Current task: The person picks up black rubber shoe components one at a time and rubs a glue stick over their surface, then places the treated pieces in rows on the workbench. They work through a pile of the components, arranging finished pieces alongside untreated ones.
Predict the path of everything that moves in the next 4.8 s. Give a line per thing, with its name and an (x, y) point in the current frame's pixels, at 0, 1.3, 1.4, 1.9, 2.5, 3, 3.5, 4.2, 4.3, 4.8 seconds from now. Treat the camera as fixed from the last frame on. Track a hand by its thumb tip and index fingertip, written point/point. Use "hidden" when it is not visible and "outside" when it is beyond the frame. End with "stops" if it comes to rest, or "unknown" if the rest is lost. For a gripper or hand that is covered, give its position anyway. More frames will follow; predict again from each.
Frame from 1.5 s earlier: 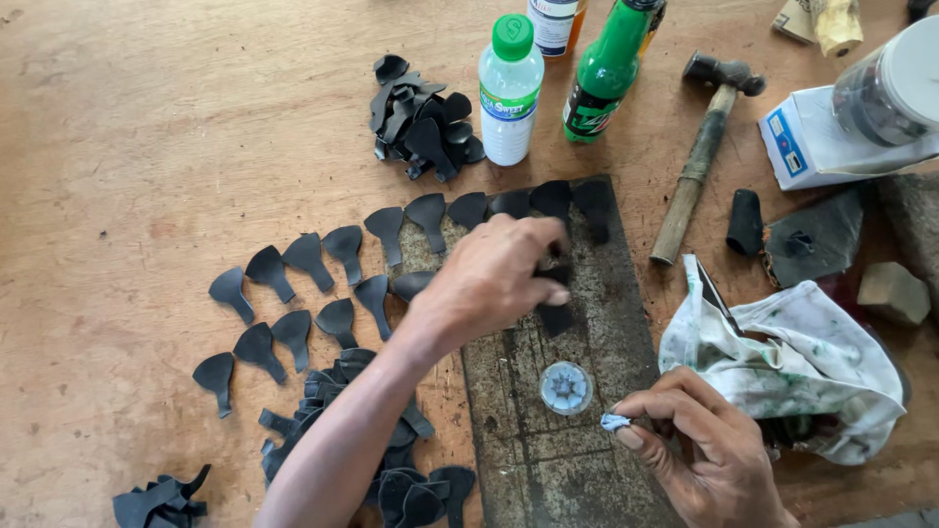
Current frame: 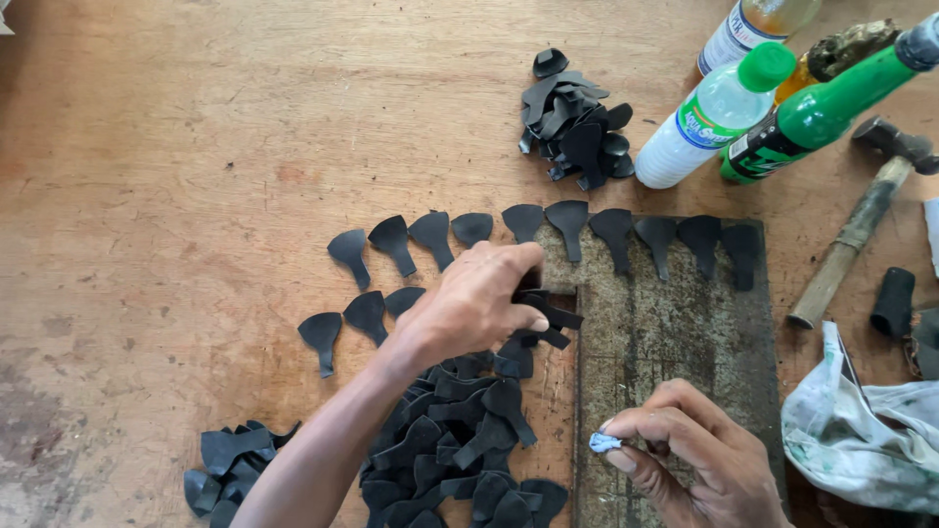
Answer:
small blue cloth applicator: (605, 441) (531, 441) (527, 441) (511, 441) (490, 442) (451, 436) (423, 419) (407, 420) (414, 419) (476, 422)
bunch of black rubber pieces: (540, 311) (458, 315) (461, 317) (419, 320) (377, 322) (317, 347) (262, 443) (238, 434) (233, 446) (233, 446)
left hand: (541, 323)/(524, 292) (455, 333)/(426, 290) (451, 336)/(424, 293) (411, 342)/(393, 297) (365, 353)/(343, 301) (307, 381)/(287, 332) (267, 470)/(211, 423) (290, 459)/(223, 415) (305, 467)/(220, 437) (469, 522)/(402, 419)
right hand: (613, 455)/(616, 434) (539, 451)/(537, 429) (535, 450)/(533, 429) (520, 451)/(519, 430) (496, 452)/(496, 430) (461, 447)/(460, 425) (428, 427)/(426, 405) (413, 425)/(411, 405) (420, 427)/(417, 405) (481, 429)/(479, 412)

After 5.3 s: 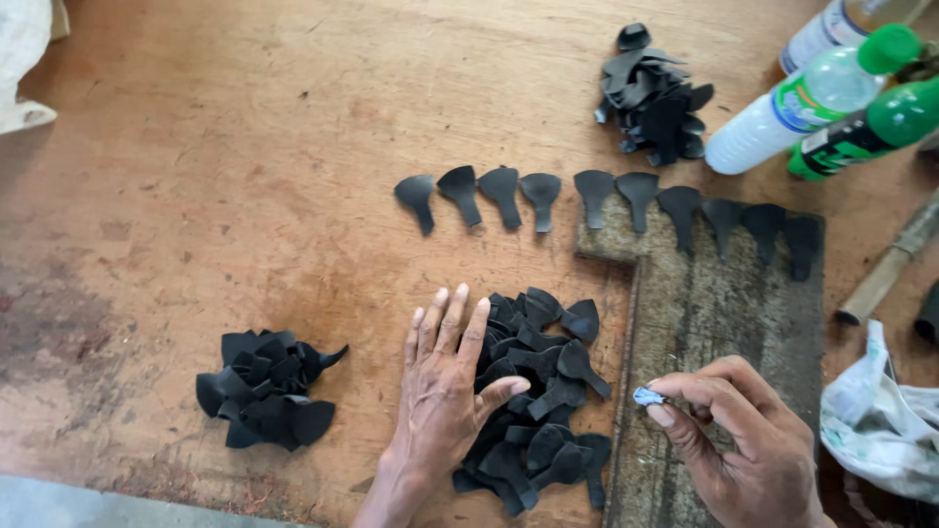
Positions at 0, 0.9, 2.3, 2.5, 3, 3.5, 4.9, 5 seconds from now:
small blue cloth applicator: (647, 396) (749, 420) (724, 415) (725, 415) (782, 425) (765, 417) (764, 410) (775, 408)
large pile of black rubber pieces: (531, 396) (581, 446) stops
black fan-shaped rubber piece: hidden hidden (676, 471) (668, 461) (685, 431) (703, 436) stops
left hand: (530, 383)/(479, 297) (592, 348)/(590, 325) (678, 468)/(679, 449) (677, 450)/(665, 440) (684, 434)/(685, 389) (697, 439)/(699, 392) stops
right hand: (655, 411)/(659, 388) (760, 438)/(758, 415) (737, 424)/(731, 408) (732, 423)/(730, 407) (783, 436)/(787, 419) (772, 428)/(768, 416) (772, 426)/(767, 411) (780, 421)/(777, 410)

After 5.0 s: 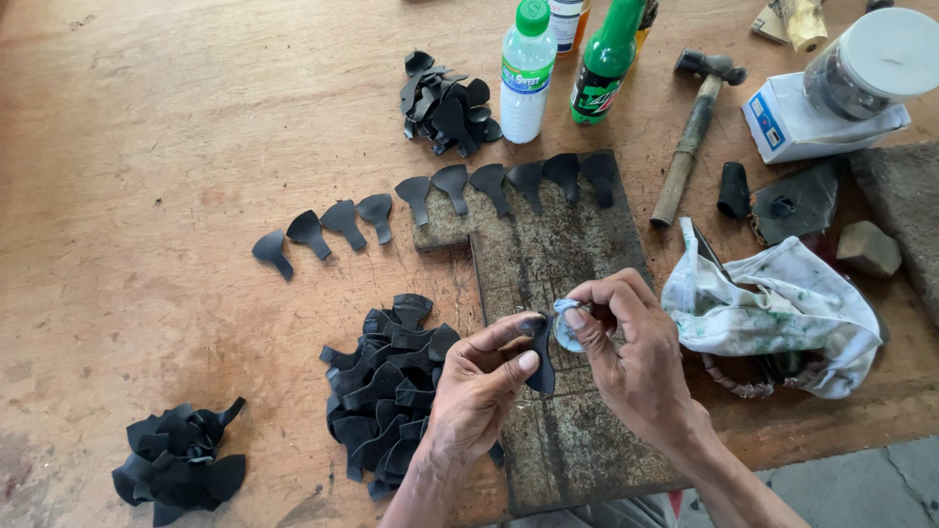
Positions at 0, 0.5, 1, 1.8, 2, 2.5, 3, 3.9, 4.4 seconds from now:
small blue cloth applicator: (565, 305) (557, 326) (548, 335) (545, 334) (537, 361) (561, 331) (552, 318) (542, 338) (533, 344)
black fan-shaped rubber piece: (540, 355) (538, 347) (536, 345) (530, 337) (520, 331) (527, 343) (529, 346) (518, 334) (515, 324)
left hand: (530, 358)/(532, 321) (528, 351)/(532, 313) (526, 348)/(528, 310) (521, 341)/(519, 305) (512, 334)/(508, 298) (517, 336)/(512, 322) (524, 344)/(510, 306) (513, 330)/(501, 305) (510, 325)/(493, 299)
right hand: (567, 314)/(572, 307) (560, 336)/(564, 323) (554, 345)/(558, 337) (552, 347)/(555, 339) (541, 374)/(545, 364) (567, 339)/(569, 328) (555, 326)/(558, 314) (543, 349)/(547, 338) (536, 359)/(542, 343)

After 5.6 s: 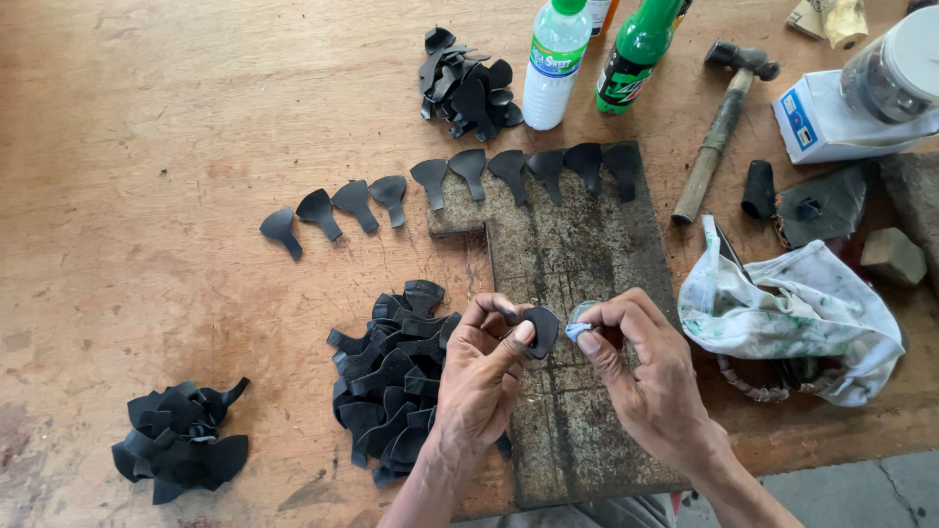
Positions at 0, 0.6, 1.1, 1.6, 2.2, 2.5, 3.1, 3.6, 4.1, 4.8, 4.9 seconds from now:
small blue cloth applicator: (577, 330) (572, 320) (571, 311) (561, 317) (557, 325) (554, 341) (548, 348) (596, 347) (629, 338) (585, 322) (579, 323)
black fan-shaped rubber piece: (538, 329) (539, 337) (539, 334) (540, 329) (536, 324) (533, 320) (532, 304) (579, 271) (650, 223) (636, 219) (636, 219)
left hand: (523, 326)/(512, 311) (532, 345)/(534, 313) (531, 341)/(531, 307) (533, 341)/(532, 300) (531, 346)/(526, 297) (527, 343)/(522, 294) (529, 334)/(520, 285) (572, 293)/(572, 251) (647, 229)/(646, 202) (546, 252)/(538, 264) (500, 272)/(482, 304)
right hand: (579, 339)/(580, 329) (575, 325)/(580, 317) (572, 327)/(578, 321) (564, 331)/(572, 318) (561, 340)/(565, 325) (556, 352)/(563, 338) (554, 359)/(559, 348) (602, 357)/(605, 343) (636, 344)/(639, 336) (595, 326)/(590, 312) (591, 322)/(584, 310)

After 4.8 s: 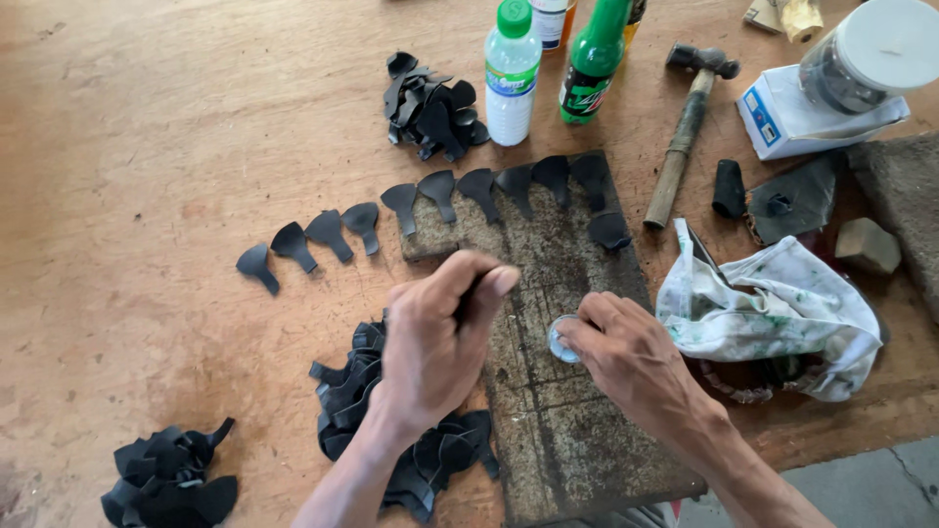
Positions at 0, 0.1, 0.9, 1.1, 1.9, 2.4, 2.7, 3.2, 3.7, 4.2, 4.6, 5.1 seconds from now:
small blue cloth applicator: (562, 340) (556, 341) (566, 344) (575, 337) (546, 326) (558, 318) (539, 349) (549, 332) (524, 360) (522, 368) (520, 355) (530, 347)
black fan-shaped rubber piece: hidden hidden (445, 346) (466, 360) (528, 368) (529, 360) (525, 358) (521, 360) (514, 358) (507, 349) (507, 340) (503, 357)
left hand: (507, 282)/(501, 293) (463, 304)/(449, 337) (427, 350)/(430, 340) (453, 355)/(460, 346) (516, 378)/(520, 340) (518, 371)/(521, 332) (507, 367)/(510, 330) (508, 366)/(511, 328) (501, 365)/(505, 329) (496, 359)/(496, 324) (493, 353)/(493, 319) (501, 359)/(485, 302)
right hand: (572, 343)/(565, 330) (568, 340)/(560, 328) (570, 347)/(572, 333) (573, 342)/(573, 325) (550, 336)/(552, 328) (563, 330)/(565, 326) (542, 357)/(548, 348) (551, 346)/(557, 337) (531, 369)/(535, 356) (525, 382)/(530, 367) (526, 369)/(531, 354) (533, 359)/(538, 347)

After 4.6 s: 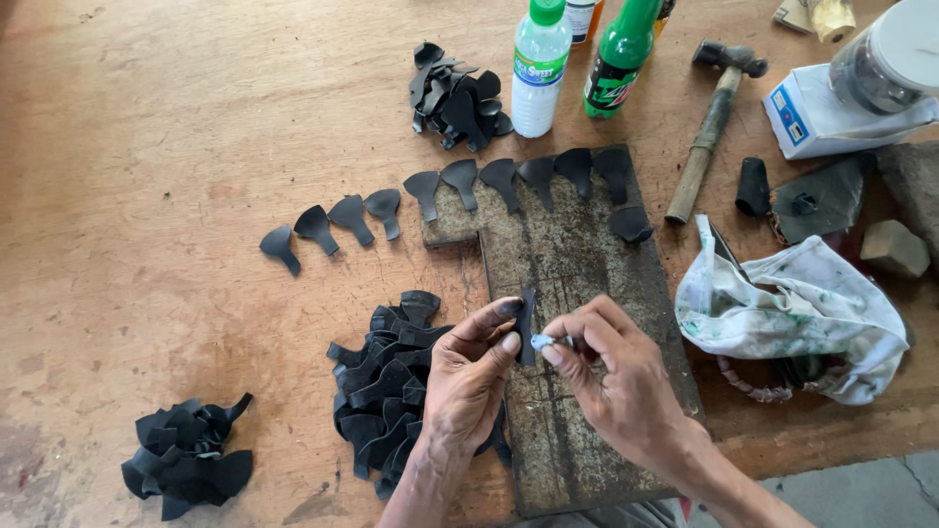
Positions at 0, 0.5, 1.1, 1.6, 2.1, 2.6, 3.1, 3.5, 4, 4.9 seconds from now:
small blue cloth applicator: (541, 340) (552, 332) (546, 330) (539, 326) (537, 329) (550, 327) (529, 365) (550, 332) (541, 338) (540, 344)
black fan-shaped rubber piece: (527, 327) (522, 343) (527, 350) (521, 340) (518, 332) (528, 350) (515, 329) (526, 341) (525, 336) (524, 332)
left hand: (512, 339)/(513, 306) (521, 344)/(505, 288) (521, 343)/(519, 300) (512, 337)/(510, 304) (514, 330)/(512, 307) (521, 347)/(519, 322) (505, 326)/(500, 314) (518, 340)/(520, 323) stops
right hand: (547, 354)/(552, 340) (555, 344)/(560, 333) (555, 341)/(558, 330) (549, 341)/(553, 328) (545, 345)/(550, 329) (559, 336)/(563, 325) (534, 375)/(538, 362) (551, 344)/(557, 331) (543, 350)/(548, 337) (546, 361)/(550, 349)

